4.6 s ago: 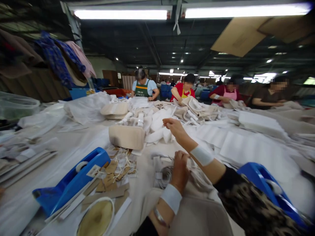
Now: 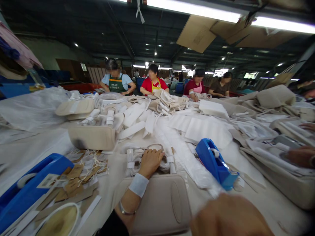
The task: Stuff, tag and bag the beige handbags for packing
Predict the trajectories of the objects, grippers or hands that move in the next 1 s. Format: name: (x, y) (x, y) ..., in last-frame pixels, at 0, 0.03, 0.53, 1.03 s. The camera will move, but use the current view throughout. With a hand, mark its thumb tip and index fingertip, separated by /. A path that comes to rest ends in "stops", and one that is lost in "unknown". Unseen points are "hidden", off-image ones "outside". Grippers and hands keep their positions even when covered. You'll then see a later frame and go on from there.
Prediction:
clear plastic strip: hidden hidden (183, 152) (167, 166)
left hand: (163, 155)/(162, 153) (163, 155)/(162, 153) (163, 154)/(161, 154) (164, 152)/(164, 141)

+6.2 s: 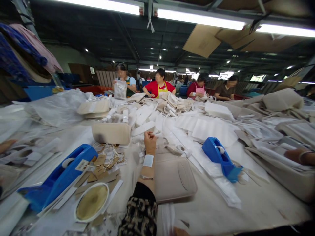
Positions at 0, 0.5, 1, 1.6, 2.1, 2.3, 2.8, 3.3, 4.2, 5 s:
clear plastic strip: (166, 213) (162, 138) (161, 140) (164, 159) (165, 167) (164, 170) (169, 212) (172, 223) (167, 175) (167, 175)
left hand: (155, 138)/(152, 134) (157, 138)/(155, 134) (156, 138)/(155, 134) (164, 145)/(167, 146) (165, 146)/(167, 146) (164, 142)/(169, 141) (165, 189)/(174, 181) (166, 191)/(172, 181) (163, 188)/(167, 168) (164, 189)/(170, 176)

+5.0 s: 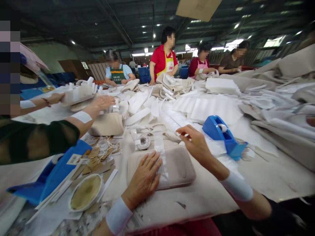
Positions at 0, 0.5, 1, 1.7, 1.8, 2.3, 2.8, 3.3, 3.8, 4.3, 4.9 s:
beige handbag with stitched panel: (162, 168) (162, 168) (162, 168) (162, 168) (162, 168) (162, 168) (162, 168) (162, 168) (162, 168) (160, 168) (162, 192)
clear plastic strip: (160, 161) (162, 163) (162, 160) (164, 163) (164, 162) (163, 167) (164, 166) (163, 164) (162, 166) (160, 164) (166, 186)
piece of clear tape: hidden hidden hidden (258, 156) (246, 154) (157, 155) hidden hidden hidden hidden hidden
left hand: (158, 175)/(164, 162) (159, 180)/(164, 164) (157, 174)/(164, 161) (157, 174)/(165, 162) (157, 175)/(164, 162) (158, 175)/(163, 163) (159, 175)/(164, 162) (159, 175)/(164, 161) (158, 176)/(164, 162) (146, 161)/(146, 152) (147, 183)/(150, 172)

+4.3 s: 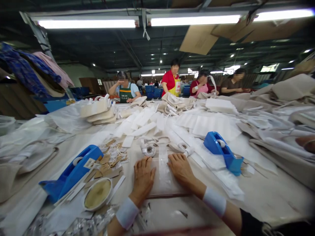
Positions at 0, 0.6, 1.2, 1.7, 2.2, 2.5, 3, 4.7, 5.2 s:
beige handbag with stitched panel: (164, 177) (166, 202) (174, 201) (174, 201) (175, 208) (170, 201) (169, 202) hidden hidden
coiled beige strap with white wrap: (181, 148) (181, 148) (186, 158) (185, 152) (182, 158) (180, 161) hidden hidden hidden
clear plastic strip: (164, 172) (170, 192) (170, 192) (170, 192) hidden hidden hidden hidden hidden
left hand: (152, 168)/(153, 160) (153, 188)/(156, 178) (175, 151)/(181, 149) (174, 139)/(177, 139) (191, 154)/(200, 148) (179, 152)/(184, 151) (181, 159)/(191, 157) unknown
right hand: (169, 163)/(169, 160) (178, 181)/(173, 175) (197, 168)/(197, 163) (196, 157)/(191, 151) (186, 164)/(180, 160) (194, 169)/(193, 161) (196, 179)/(196, 164) (147, 133)/(142, 130) (147, 122)/(145, 122)

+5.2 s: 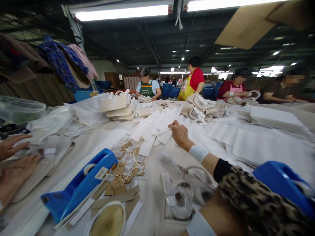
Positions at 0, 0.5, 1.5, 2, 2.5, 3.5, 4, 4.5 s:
white foam strip: (168, 133) (238, 201) outside outside outside hidden hidden hidden
right hand: (174, 129)/(170, 129) outside outside/(255, 213) (257, 229)/(234, 196) outside outside outside outside

